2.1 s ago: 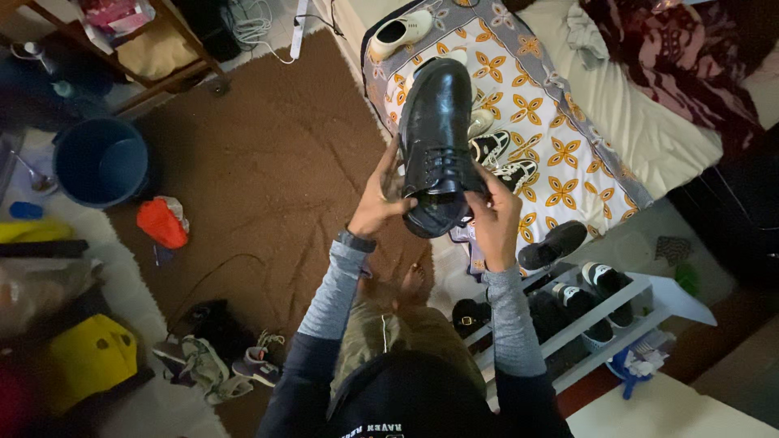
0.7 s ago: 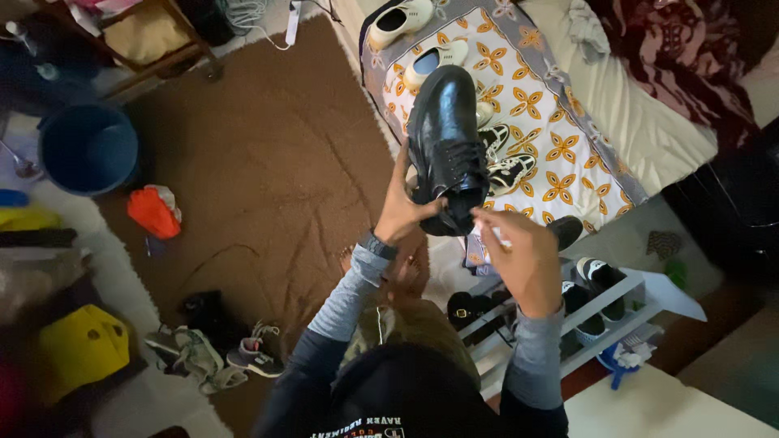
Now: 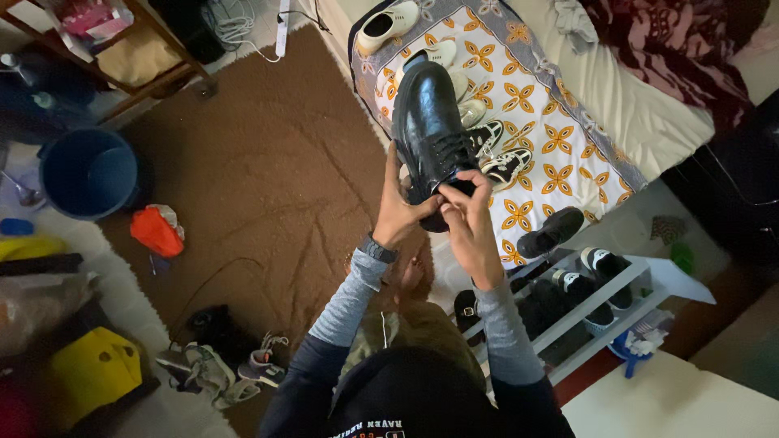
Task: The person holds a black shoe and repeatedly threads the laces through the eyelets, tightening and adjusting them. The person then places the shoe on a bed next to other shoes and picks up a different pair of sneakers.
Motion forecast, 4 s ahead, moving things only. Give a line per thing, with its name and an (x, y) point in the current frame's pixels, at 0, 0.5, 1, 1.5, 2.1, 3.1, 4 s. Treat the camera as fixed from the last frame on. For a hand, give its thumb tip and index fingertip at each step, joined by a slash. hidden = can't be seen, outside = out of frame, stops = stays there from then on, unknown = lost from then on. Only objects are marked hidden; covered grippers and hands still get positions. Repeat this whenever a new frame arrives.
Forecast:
right hand: (448, 206)/(457, 177) (464, 230)/(462, 201) (475, 215)/(477, 181) (473, 206)/(465, 177) (495, 188)/(467, 175) (502, 193)/(456, 182) (472, 220)/(487, 197)

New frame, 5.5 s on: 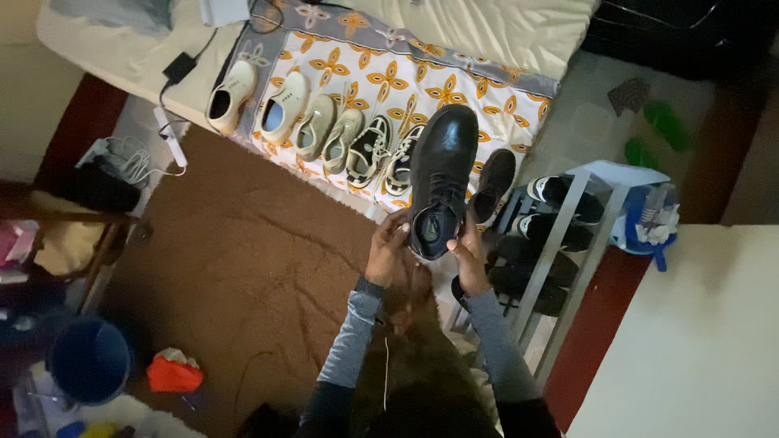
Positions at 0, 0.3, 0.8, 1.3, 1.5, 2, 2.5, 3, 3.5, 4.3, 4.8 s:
black leather lace-up shoe: (441, 180) (444, 172) (459, 164) (454, 166) (456, 166) (454, 179) stops
left hand: (406, 227)/(408, 211) (417, 211)/(416, 200) (443, 195)/(441, 185) (445, 185)/(438, 173) (451, 185)/(442, 168) (443, 201)/(438, 188) (441, 200)/(439, 187) (455, 202)/(438, 181) (405, 270)/(407, 267) (386, 201)/(391, 209) (380, 196)/(391, 196)
right hand: (451, 241)/(460, 199) (451, 215)/(460, 189) (461, 186)/(467, 179) (475, 203)/(491, 195) (476, 213)/(483, 217) (472, 196)/(481, 193) (482, 204)/(490, 208) (469, 210)/(472, 220) (397, 250)/(395, 257) (394, 209)/(397, 206) (401, 192)/(405, 203)

